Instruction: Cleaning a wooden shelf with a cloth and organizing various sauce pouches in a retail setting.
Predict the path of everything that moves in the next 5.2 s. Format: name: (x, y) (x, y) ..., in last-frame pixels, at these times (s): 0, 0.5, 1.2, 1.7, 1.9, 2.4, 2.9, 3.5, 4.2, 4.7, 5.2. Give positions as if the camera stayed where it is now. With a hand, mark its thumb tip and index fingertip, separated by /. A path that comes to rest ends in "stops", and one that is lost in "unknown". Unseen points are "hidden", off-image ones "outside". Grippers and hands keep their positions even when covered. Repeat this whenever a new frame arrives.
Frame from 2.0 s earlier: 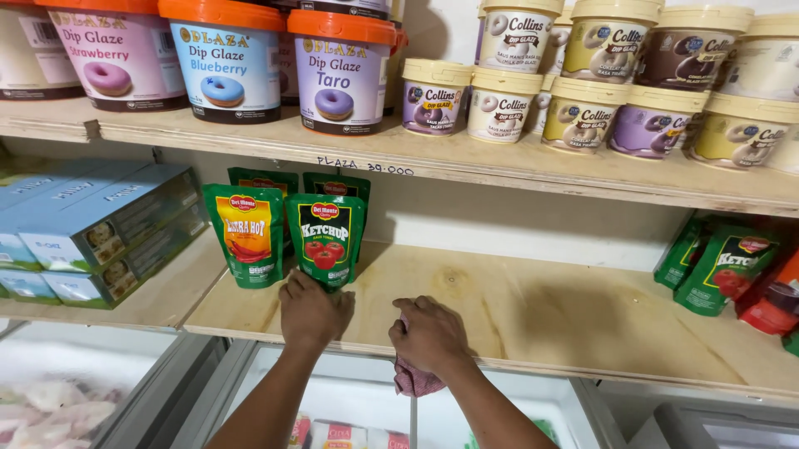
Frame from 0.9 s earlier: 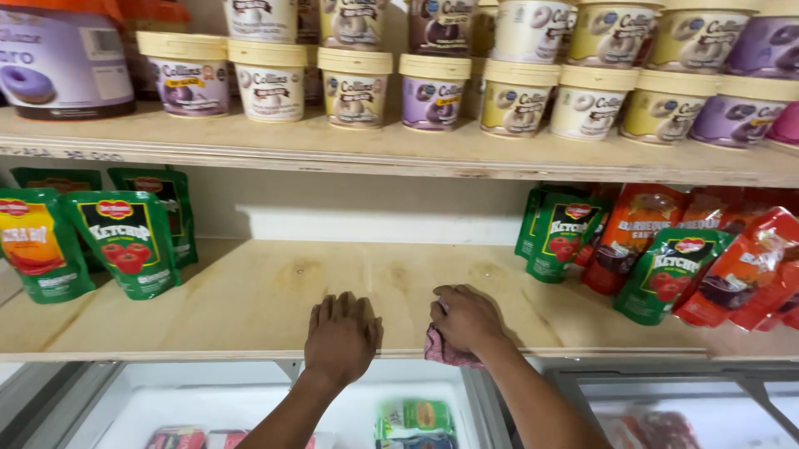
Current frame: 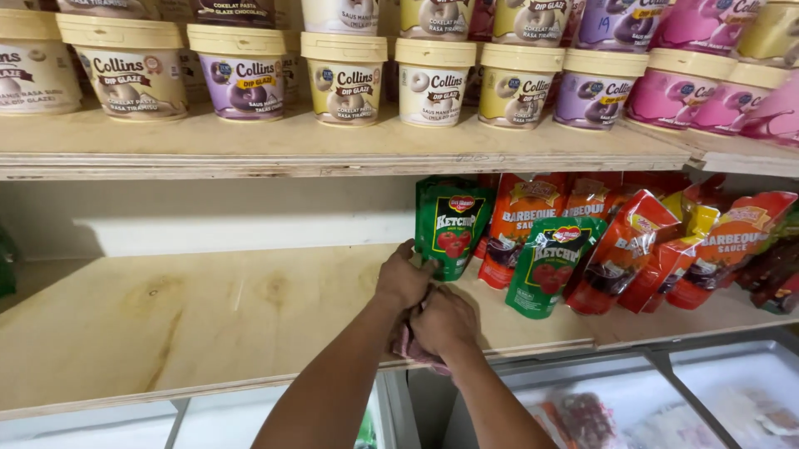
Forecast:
pink cloth: (412, 345) (423, 347) (414, 331) (282, 284) (291, 266) (219, 264) (319, 317) (338, 296) (337, 304) (343, 269) (346, 354)
green ketchup pouch: (452, 232) (455, 229) (301, 264) (273, 273) (267, 284) (267, 231) (253, 275) (254, 268) (268, 288) (262, 290) (279, 287)
left hand: (436, 262)/(411, 243) (434, 242)/(431, 247) (277, 271)/(277, 276) (281, 304)/(287, 295) (271, 298)/(290, 301) (283, 306)/(294, 302) (219, 267)/(264, 271) (241, 273)/(264, 268) (240, 275)/(241, 254) (229, 241)/(233, 232) (251, 335)/(246, 327)
right hand: (416, 304)/(424, 307) (427, 305)/(431, 308) (425, 303)/(427, 299) (303, 259)/(290, 221) (312, 255)/(310, 213) (219, 280)/(232, 222) (310, 275)/(284, 285) (344, 276)/(335, 274) (317, 301)/(312, 300) (329, 254)/(326, 245) (320, 332)/(322, 328)

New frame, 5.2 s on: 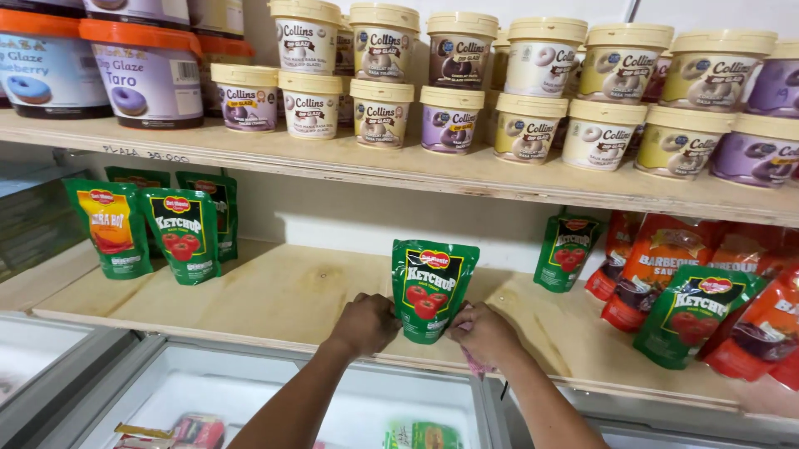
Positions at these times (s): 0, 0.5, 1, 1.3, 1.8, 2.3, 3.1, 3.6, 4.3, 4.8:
pink cloth: (473, 359) (477, 365) (471, 347) (455, 325) (395, 311) (336, 305) (335, 305) (337, 306) (335, 305) (411, 320)
green ketchup pouch: (429, 289) (425, 286) (425, 280) (419, 277) (321, 269) (250, 248) (258, 229) stops
left hand: (399, 326)/(392, 320) (386, 324)/(380, 326) (445, 320)/(383, 277) (436, 318)/(379, 273) (350, 313)/(290, 268) (293, 289)/(226, 249) (295, 266)/(243, 236) (296, 261)/(249, 240) (301, 279)/(248, 265) (351, 314)/(324, 297)
right hand: (452, 335)/(452, 333) (453, 332)/(459, 337) (462, 332)/(454, 326) (449, 335)/(448, 327) (386, 331)/(386, 321) (326, 324)/(330, 314) (324, 322)/(329, 313) (324, 322)/(331, 314) (324, 322)/(331, 313) (393, 309)/(404, 304)

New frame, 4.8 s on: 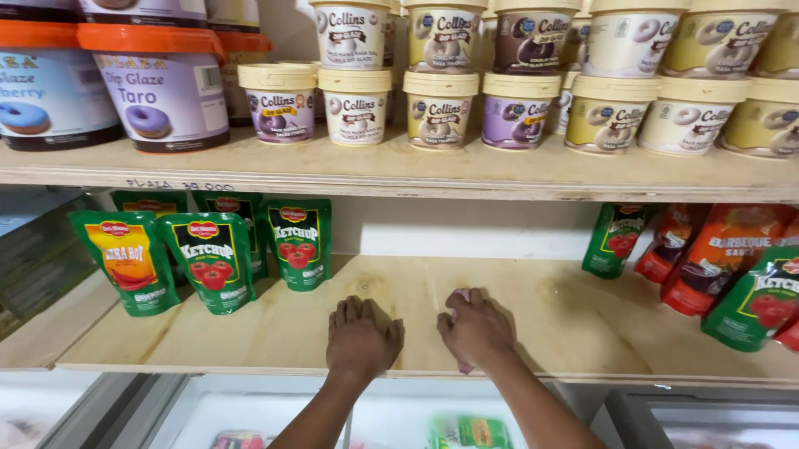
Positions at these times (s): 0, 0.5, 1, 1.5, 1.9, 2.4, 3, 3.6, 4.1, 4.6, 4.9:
pink cloth: (464, 327) (578, 327) (589, 292) (566, 306) (485, 348) (423, 358) (371, 291) (361, 347) (322, 334) (311, 322) (305, 324)
green ketchup pouch: (617, 239) (617, 239) (609, 236) (570, 247) (474, 277) (413, 277) (368, 264) (326, 284) (292, 272) (284, 265) (277, 264)
left hand: (396, 324)/(361, 307) (450, 322)/(413, 305) (449, 323)/(418, 307) (453, 321)/(419, 308) (464, 314)/(440, 291) (410, 300)/(399, 299) (362, 299)/(362, 280) (303, 301)/(314, 276) (282, 323)/(273, 289) (277, 318)/(261, 284) (272, 315)/(258, 285)
right hand: (445, 317)/(453, 309) (566, 287)/(591, 317) (569, 256)/(620, 247) (554, 275)/(575, 261) (464, 315)/(481, 290) (429, 314)/(442, 278) (378, 286)/(392, 251) (352, 320)/(359, 298) (314, 320)/(324, 291) (309, 314)/(322, 275) (298, 315)/(315, 280)

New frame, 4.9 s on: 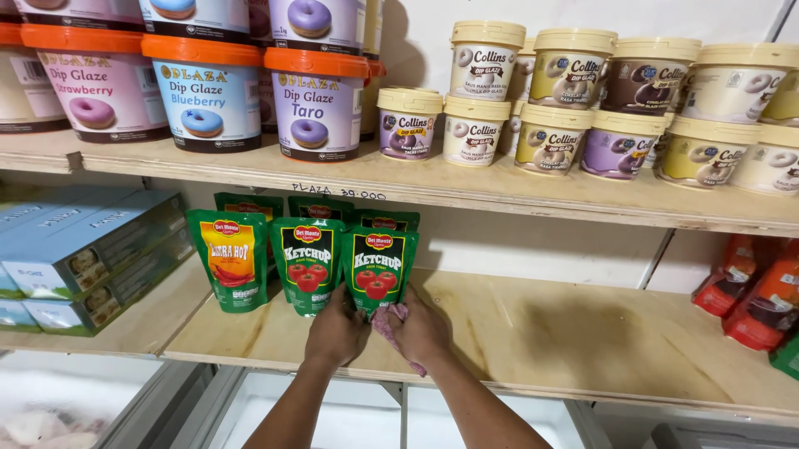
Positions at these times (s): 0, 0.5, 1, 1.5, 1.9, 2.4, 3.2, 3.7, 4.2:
pink cloth: (393, 327) (392, 319) (487, 319) (575, 318) (548, 324) (511, 333) (697, 373) outside hidden
left hand: (363, 316)/(347, 287) (353, 323)/(348, 313) (377, 323)/(384, 321) (478, 341)/(469, 339) (504, 340)/(494, 343) (468, 314)/(472, 319) (463, 319)/(468, 325) (476, 320)/(469, 324) (496, 325)/(486, 311)
right hand: (389, 317)/(401, 286) (401, 323)/(419, 296) (392, 356)/(401, 349) (579, 332)/(576, 314) (740, 394)/(733, 371) (519, 351)/(501, 336) (689, 345)/(694, 331) (795, 410)/outside (517, 343)/(509, 332)

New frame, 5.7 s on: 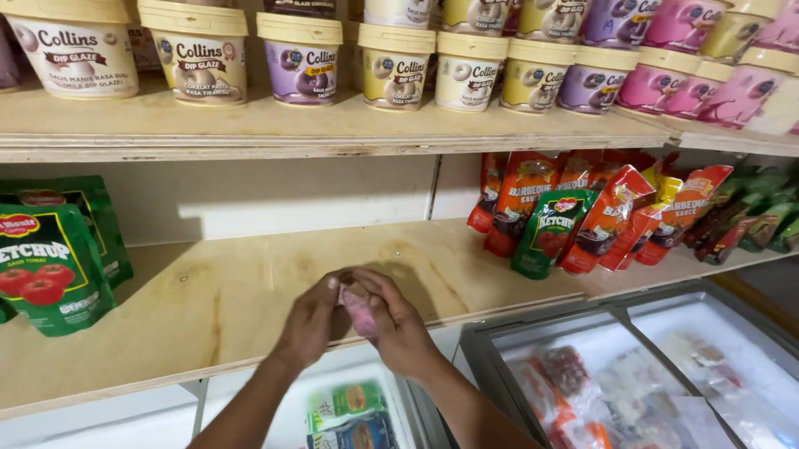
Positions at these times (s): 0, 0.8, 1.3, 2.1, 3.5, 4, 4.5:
pink cloth: (358, 311) (287, 300) (297, 293) (266, 271) (327, 253) (278, 255) (278, 297)
green ketchup pouch: (551, 232) (542, 223) (459, 236) (325, 253) (314, 256) (274, 228) (221, 248)
left hand: (333, 282)/(353, 273) (294, 284)/(294, 277) (300, 283)/(307, 279) (325, 275)/(300, 260) (327, 310)/(310, 254) (303, 282)/(289, 243) (255, 270)/(240, 257)
right hand: (371, 304)/(355, 269) (504, 251)/(557, 237) (419, 269)/(468, 245) (302, 311)/(343, 254) (330, 275)/(348, 262) (280, 305)/(254, 250) (280, 286)/(256, 294)

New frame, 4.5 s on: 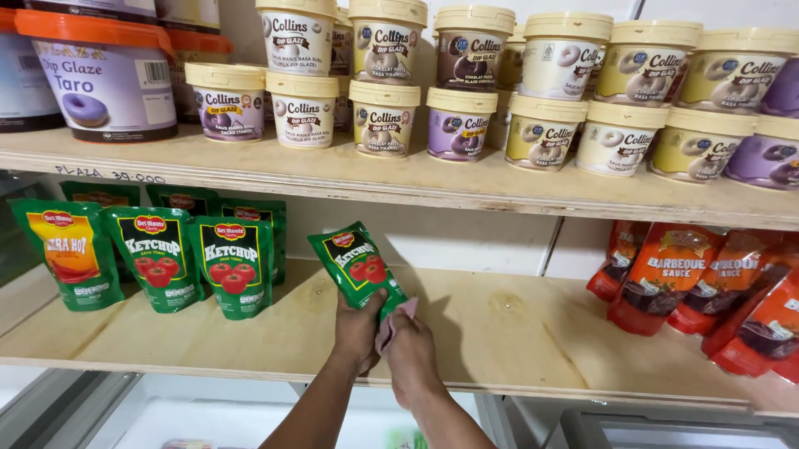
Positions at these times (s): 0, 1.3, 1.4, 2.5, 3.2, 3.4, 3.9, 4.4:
pink cloth: (397, 324) (458, 304) (456, 321) (369, 269) (341, 250) (334, 248) (324, 247) (326, 251)
green ketchup pouch: (360, 271) (412, 303) (414, 303) (348, 246) (324, 240) (322, 238) (315, 231) (307, 232)
left hand: (380, 295)/(368, 281) (381, 282)/(389, 276) (386, 321)/(388, 302) (339, 337)/(328, 318) (341, 335)/(327, 313) (342, 336)/(327, 314) (339, 340)/(327, 314) (337, 341)/(325, 316)
right hand: (401, 314)/(378, 317) (423, 305)/(429, 296) (423, 320)/(430, 326) (349, 281)/(367, 265) (324, 261)/(347, 241) (324, 262)/(337, 239) (319, 258)/(325, 235) (306, 251)/(310, 241)

